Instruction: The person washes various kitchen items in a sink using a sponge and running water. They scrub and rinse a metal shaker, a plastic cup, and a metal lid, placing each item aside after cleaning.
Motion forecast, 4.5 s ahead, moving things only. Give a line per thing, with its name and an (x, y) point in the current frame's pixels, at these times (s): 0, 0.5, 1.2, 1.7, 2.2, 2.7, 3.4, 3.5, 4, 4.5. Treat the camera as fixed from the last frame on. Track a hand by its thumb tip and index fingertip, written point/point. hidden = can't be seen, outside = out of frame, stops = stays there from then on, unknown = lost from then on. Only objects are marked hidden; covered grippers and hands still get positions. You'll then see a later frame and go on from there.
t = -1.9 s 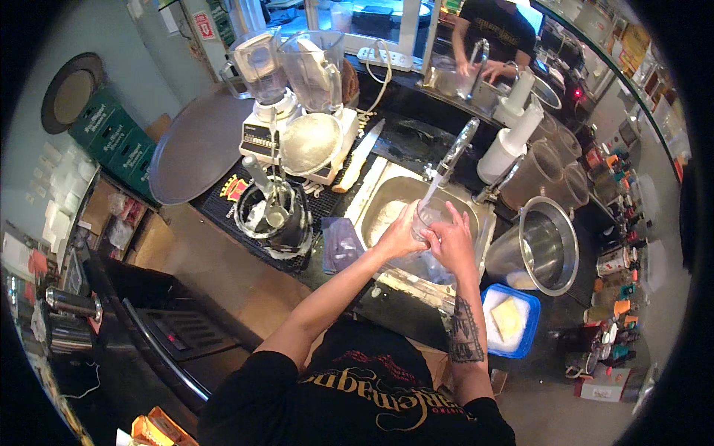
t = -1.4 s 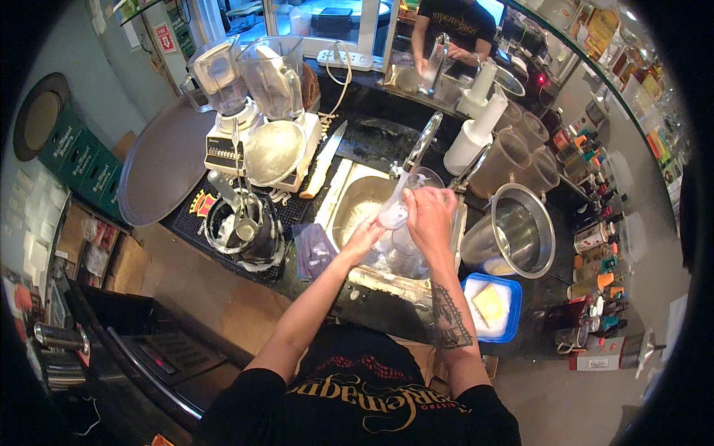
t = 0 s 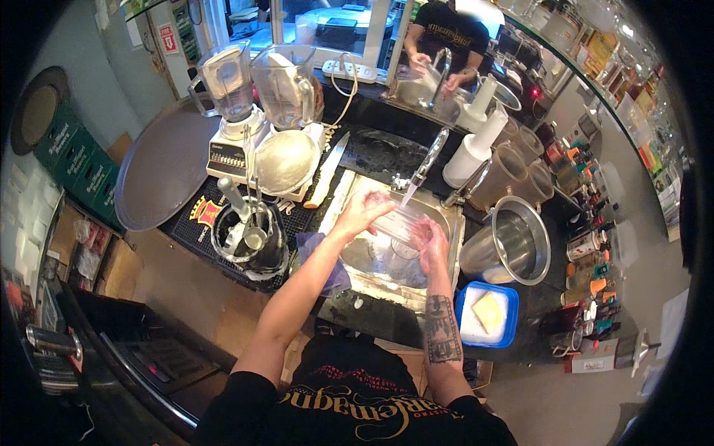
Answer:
clear ribbed plastic cup: (395, 221) (395, 224) (379, 222) (386, 218) (385, 222) (382, 209) (374, 215) (372, 219) (376, 216) (393, 195)
left hand: (392, 205)/(387, 197) (372, 202)/(378, 209) (353, 211)/(370, 213) (350, 211)/(372, 213) (344, 211)/(363, 209) (340, 213)/(354, 208) (336, 210)/(360, 208) (338, 209)/(364, 209) (342, 205)/(368, 210) (403, 193)/(388, 151)
right hand: (432, 220)/(423, 221) (426, 211)/(419, 219) (395, 210)/(393, 207) (398, 213)/(396, 208) (421, 206)/(411, 209) (415, 212)/(405, 216) (391, 209)/(391, 207) (388, 211)/(388, 208) (399, 213)/(394, 210) (398, 210)/(385, 211)

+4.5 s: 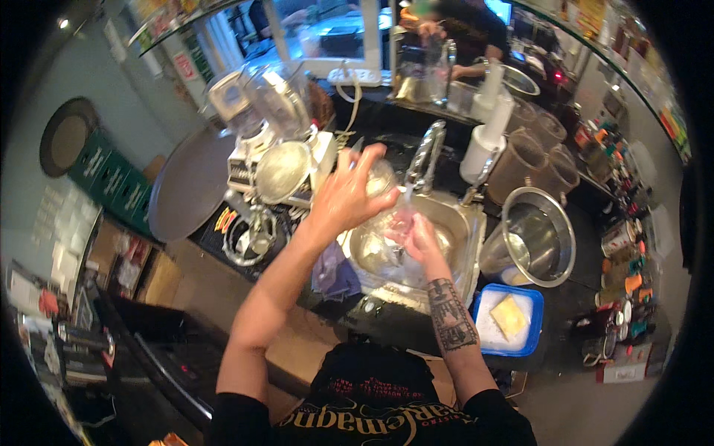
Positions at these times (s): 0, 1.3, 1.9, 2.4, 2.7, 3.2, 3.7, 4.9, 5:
clear ribbed plastic cup: (382, 195) (208, 209) stops
clear ribbed plastic cup: (399, 261) (381, 227) (400, 236) (396, 234) (382, 224) (380, 220) (387, 222) (386, 230) (381, 232)
left hand: (396, 193)/(376, 152) (187, 200)/(168, 185) (394, 251)/(388, 208) (370, 212)/(385, 219) (356, 214)/(379, 218) (362, 214)/(376, 213) (365, 217)/(385, 219) (369, 218)/(374, 222) (364, 217)/(370, 222)
right hand: (411, 212)/(399, 214) (394, 227)/(397, 226) (427, 236)/(418, 237) (413, 220)/(409, 226) (395, 211)/(399, 211) (397, 204)/(396, 205) (398, 213)/(402, 212) (395, 221)/(397, 217) (391, 215)/(397, 214)

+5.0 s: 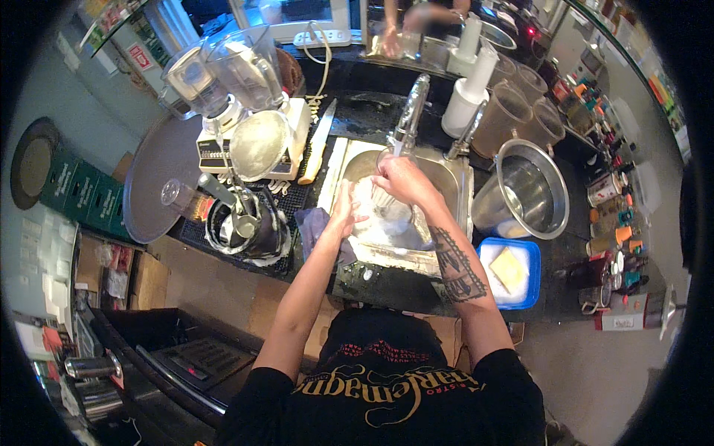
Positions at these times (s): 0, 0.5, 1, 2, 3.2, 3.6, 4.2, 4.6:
clear ribbed plastic cup: (369, 194) (365, 180) (364, 144) (169, 191) stops
steel canister with black rim: (248, 226) (248, 226) (248, 226) (248, 226) (287, 215) (355, 201) (323, 179) (383, 191)
round mesh strainer: (258, 145) (258, 145) (258, 145) (258, 145) (371, 181) (428, 210) stops
bunch of metal bar utensils: (233, 206) (233, 206) (233, 206) (233, 206) (330, 179) (403, 207) (397, 222) (397, 222)
left hand: (347, 180)/(353, 184) (332, 175)/(353, 177) (373, 142)/(353, 97) (168, 203)/(144, 193) (278, 263)/(263, 187) (321, 230)/(358, 169) (294, 219)/(306, 142) (351, 214)/(378, 158)
right hand: (377, 175)/(383, 174) (385, 165)/(382, 169) (391, 170)/(377, 170) (391, 169)/(385, 157) (323, 211)/(320, 182) (401, 185)/(386, 182) (400, 175)/(394, 181) (415, 180)/(405, 176)

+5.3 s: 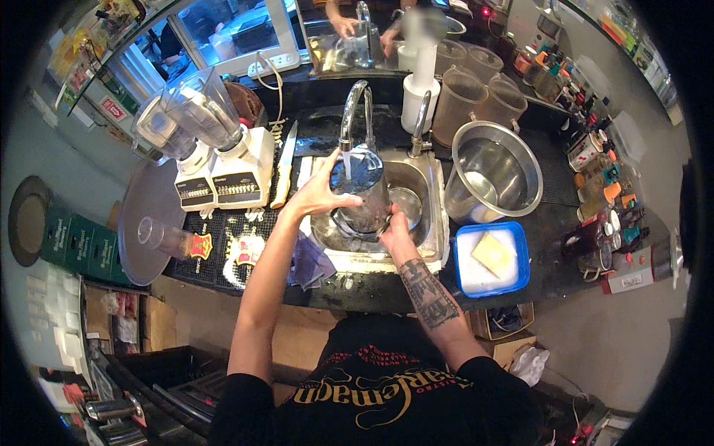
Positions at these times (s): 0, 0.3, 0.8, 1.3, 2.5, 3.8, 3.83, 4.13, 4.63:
steel canister with black rim: (359, 192) (363, 190) (363, 193) (342, 199) (342, 192) (358, 200) (357, 199) (355, 194) (355, 193)
left hand: (358, 204)/(336, 152) (344, 170)/(342, 149) (333, 181)/(334, 172) (307, 200)/(337, 192) (318, 197)/(347, 192) (327, 200)/(357, 198) stops
right hand: (396, 202)/(380, 202) (379, 203)/(364, 201) (400, 185)/(408, 186) (345, 185)/(344, 169) (348, 173)/(343, 146) (387, 146)/(372, 157) (375, 156)/(368, 159) (365, 164)/(375, 171) (367, 169)/(373, 172)

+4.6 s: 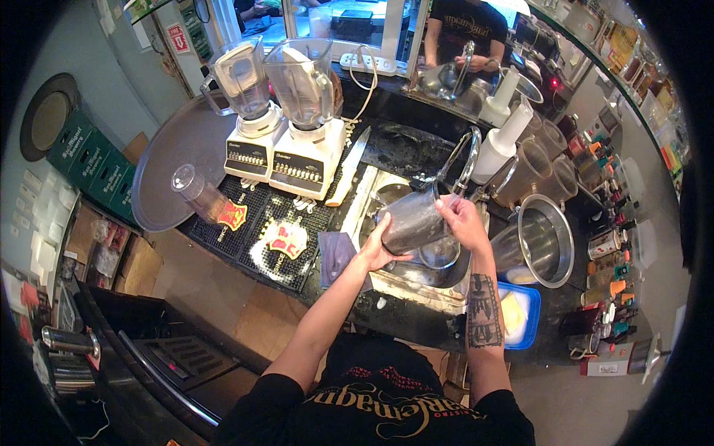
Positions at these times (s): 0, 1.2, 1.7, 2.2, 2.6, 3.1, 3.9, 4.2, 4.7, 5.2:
steel canister with black rim: (415, 220) (407, 213) (416, 228) (415, 231) (396, 222) (393, 216) (410, 223) (419, 224) (419, 219) (410, 222)
left hand: (389, 216)/(405, 220) (371, 211)/(395, 217) (368, 209)/(393, 213) (376, 218)/(398, 216) (392, 223)/(365, 171) (356, 201)/(368, 203) (372, 220)/(396, 222) (380, 221)/(398, 223) (375, 218)/(394, 216) (371, 217)/(392, 216)
right hand: (439, 203)/(439, 207) (424, 205)/(424, 204) (419, 243)/(423, 229) (444, 218)/(439, 214) (437, 223)/(412, 215) (443, 192)/(428, 189) (429, 197)/(428, 201) (416, 234)/(422, 221) (419, 232)/(422, 217) (450, 203)/(444, 192)

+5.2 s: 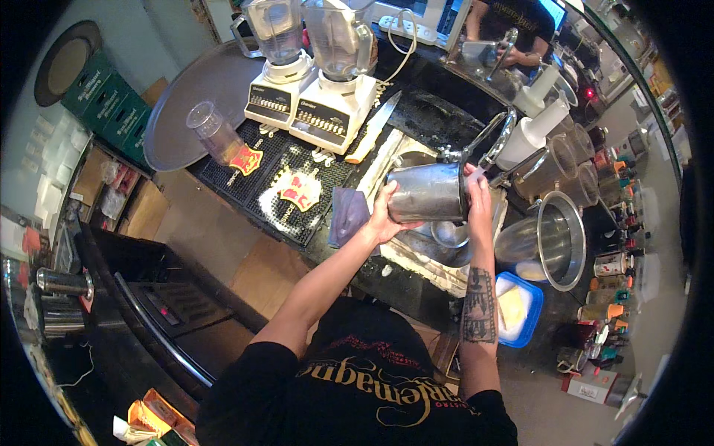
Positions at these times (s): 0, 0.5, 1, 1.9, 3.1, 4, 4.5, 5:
steel canister with black rim: (428, 193) (413, 173) (287, 132) (263, 135) stops
kitchen knife with yellow handle: (374, 127) (374, 127) (374, 127) (374, 127) (472, 177) (456, 173) (441, 164) (417, 143)
left hand: (391, 180)/(411, 184) (415, 193)/(385, 130) (260, 177)/(223, 161) (221, 175)/(197, 165) (477, 170)/(473, 172) (468, 176)/(460, 168) (447, 187)/(434, 182) (433, 143)/(429, 138)
right hand: (473, 180)/(468, 169) (444, 199)/(423, 190) (298, 162)/(302, 147) (343, 161)/(335, 135) (466, 201)/(466, 186) (454, 196)/(451, 203) (449, 195)/(448, 197) (441, 195)/(436, 195)

